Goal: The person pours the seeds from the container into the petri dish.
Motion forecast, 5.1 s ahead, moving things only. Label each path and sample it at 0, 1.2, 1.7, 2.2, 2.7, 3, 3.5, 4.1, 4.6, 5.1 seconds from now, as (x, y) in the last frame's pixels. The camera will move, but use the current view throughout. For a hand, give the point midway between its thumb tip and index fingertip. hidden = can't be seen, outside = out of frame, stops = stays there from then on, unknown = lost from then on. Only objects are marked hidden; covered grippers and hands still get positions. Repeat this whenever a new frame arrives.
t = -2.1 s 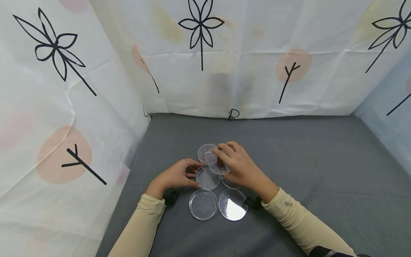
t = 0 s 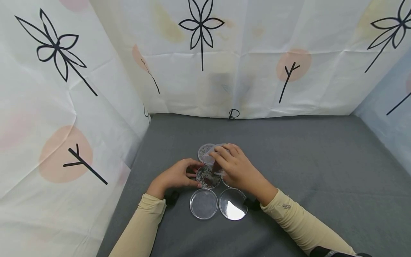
clear plastic seed container: (218, 160) (262, 142) (271, 145) (274, 145) (273, 147) stops
right hand: (217, 162) (264, 142) (273, 143) (276, 144) (277, 146) (276, 147) (276, 146) (276, 144) (272, 143) (262, 147)

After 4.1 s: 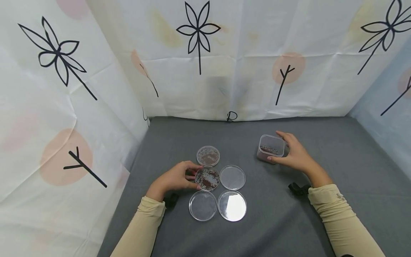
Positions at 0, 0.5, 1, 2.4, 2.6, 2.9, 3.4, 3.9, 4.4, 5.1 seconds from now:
right hand: (273, 145) (269, 144) (259, 147) (239, 172) (239, 174) (238, 176) (237, 177) (237, 178) (236, 175) (237, 170)

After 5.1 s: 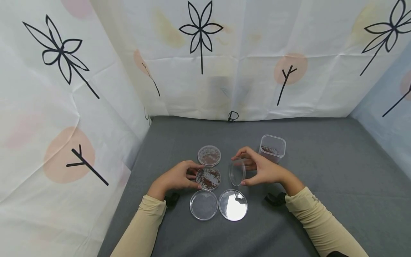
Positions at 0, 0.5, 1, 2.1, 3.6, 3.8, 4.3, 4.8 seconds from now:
clear petri dish lid: (237, 173) (237, 173) (236, 173) (219, 177) (209, 178) stops
right hand: (238, 170) (236, 171) (234, 171) (218, 184) (208, 184) (209, 184) (220, 175) (236, 166)

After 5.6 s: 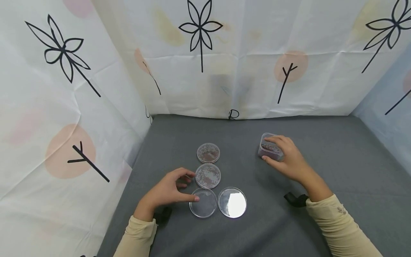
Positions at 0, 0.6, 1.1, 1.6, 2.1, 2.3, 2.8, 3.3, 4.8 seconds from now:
clear plastic seed container: (271, 147) (271, 147) (271, 147) (271, 147) (271, 148) (272, 148) (269, 150) (253, 153) (220, 180)
left hand: (196, 188) (199, 201) (200, 205) (200, 205) (200, 205) (201, 204) (202, 201) stops
right hand: (264, 150) (276, 147) (279, 146) (279, 145) (278, 145) (278, 146) (275, 148) (258, 155) (217, 182)

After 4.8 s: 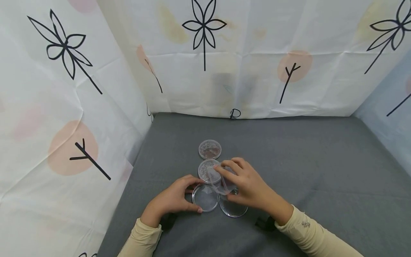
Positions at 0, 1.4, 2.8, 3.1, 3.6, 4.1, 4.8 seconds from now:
clear plastic seed container: (223, 179) (222, 180) (220, 178) (227, 171) (243, 154) (249, 154) (251, 154)
right hand: (220, 181) (215, 185) (219, 179) (229, 172) (248, 156) (254, 153) (256, 154)

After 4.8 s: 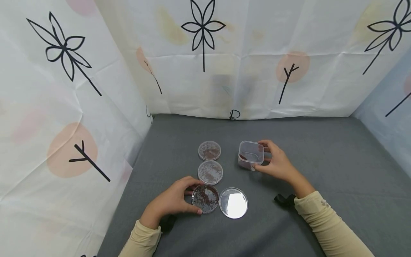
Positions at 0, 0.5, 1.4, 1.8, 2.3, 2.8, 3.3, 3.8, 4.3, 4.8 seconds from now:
clear petri dish lid: (233, 203) (233, 203) (233, 203) (233, 203) (234, 202) (236, 194) (227, 198) (216, 198) (207, 198) (206, 198)
right hand: (256, 155) (252, 157) (236, 195) (237, 200) (237, 202) (237, 194) (222, 199) (216, 204) (208, 205) (207, 206)

